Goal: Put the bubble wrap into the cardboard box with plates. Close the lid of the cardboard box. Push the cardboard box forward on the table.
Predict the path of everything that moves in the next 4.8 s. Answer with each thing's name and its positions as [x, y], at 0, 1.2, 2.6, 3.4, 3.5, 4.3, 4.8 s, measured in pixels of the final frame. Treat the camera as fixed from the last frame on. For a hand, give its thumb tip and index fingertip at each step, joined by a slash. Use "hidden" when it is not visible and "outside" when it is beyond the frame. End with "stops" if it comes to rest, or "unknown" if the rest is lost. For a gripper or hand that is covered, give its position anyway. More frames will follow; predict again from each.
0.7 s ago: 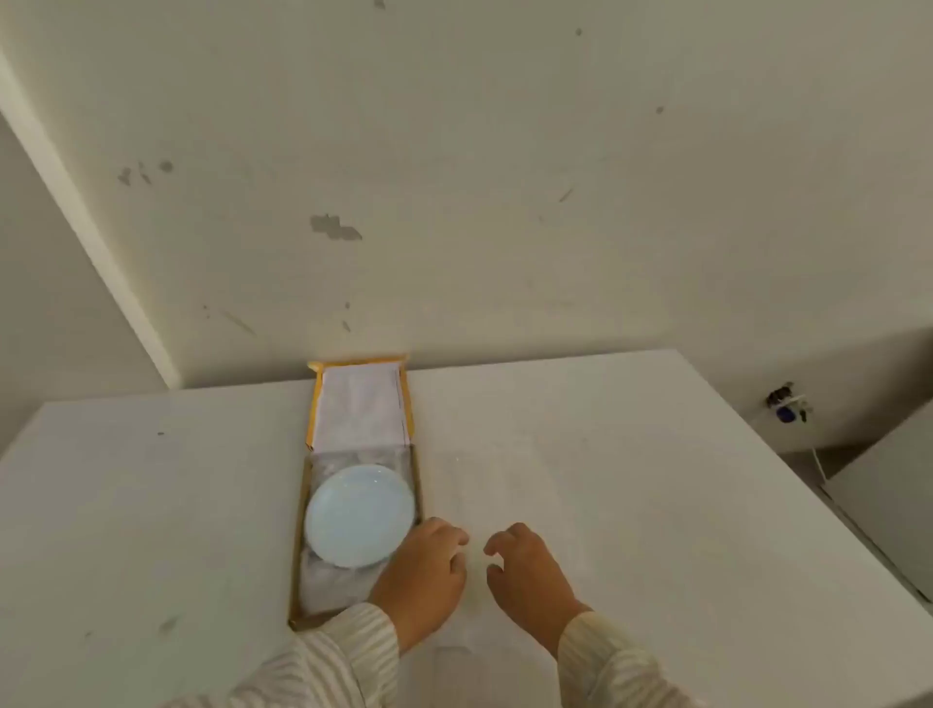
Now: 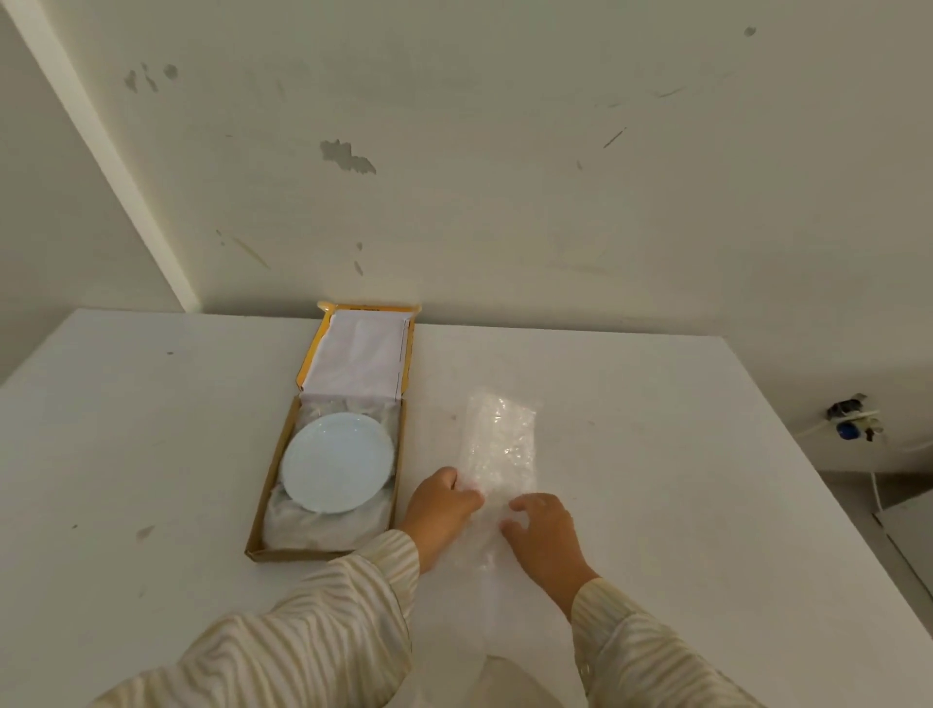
clear bubble wrap sheet: [497, 467] [324, 467] [340, 472] [330, 470] [329, 472] hidden hidden
brown cardboard box with hinged lid: [343, 441] [343, 441] [343, 441] [331, 415] [324, 421] [314, 481] [319, 486]
left hand: [479, 495]/[467, 498] [298, 471]/[297, 435] [345, 538]/[356, 435] [339, 507]/[330, 434] [307, 455]/[303, 428] [255, 489]/[259, 485] [256, 522]/[254, 507]
right hand: [503, 517]/[508, 504] [385, 462]/[370, 470] [385, 389]/[398, 373] [378, 363]/[375, 352] [380, 364]/[376, 359] [390, 480]/[372, 481] [375, 526]/[371, 506]

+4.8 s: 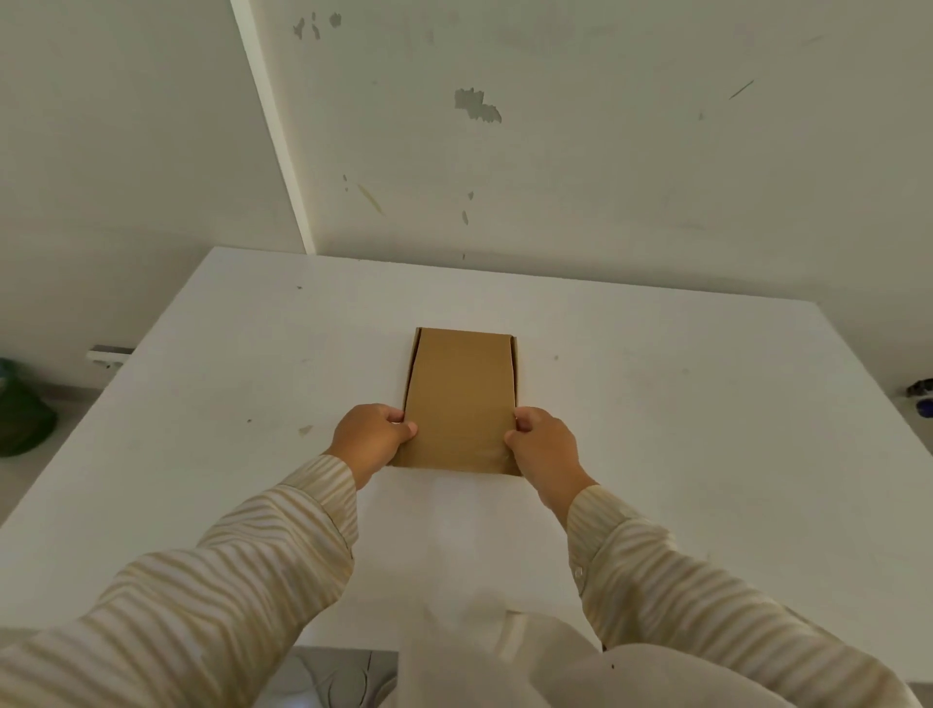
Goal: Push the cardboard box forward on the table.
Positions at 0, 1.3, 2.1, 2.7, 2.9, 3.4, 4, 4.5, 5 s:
left hand: [414, 422]/[404, 414] [401, 457]/[396, 449] [396, 461]/[393, 460] [394, 461]/[391, 458] [392, 461]/[390, 457] [393, 462]/[390, 460] [401, 467]/[413, 410] [396, 456]/[406, 417] [405, 457]/[411, 419]
right hand: [516, 434]/[507, 420] [506, 470]/[507, 462] [507, 481]/[502, 488] [507, 482]/[499, 490] [509, 481]/[506, 488] [509, 484]/[505, 489] [504, 475]/[501, 427] [504, 468]/[502, 433] [514, 463]/[510, 449]

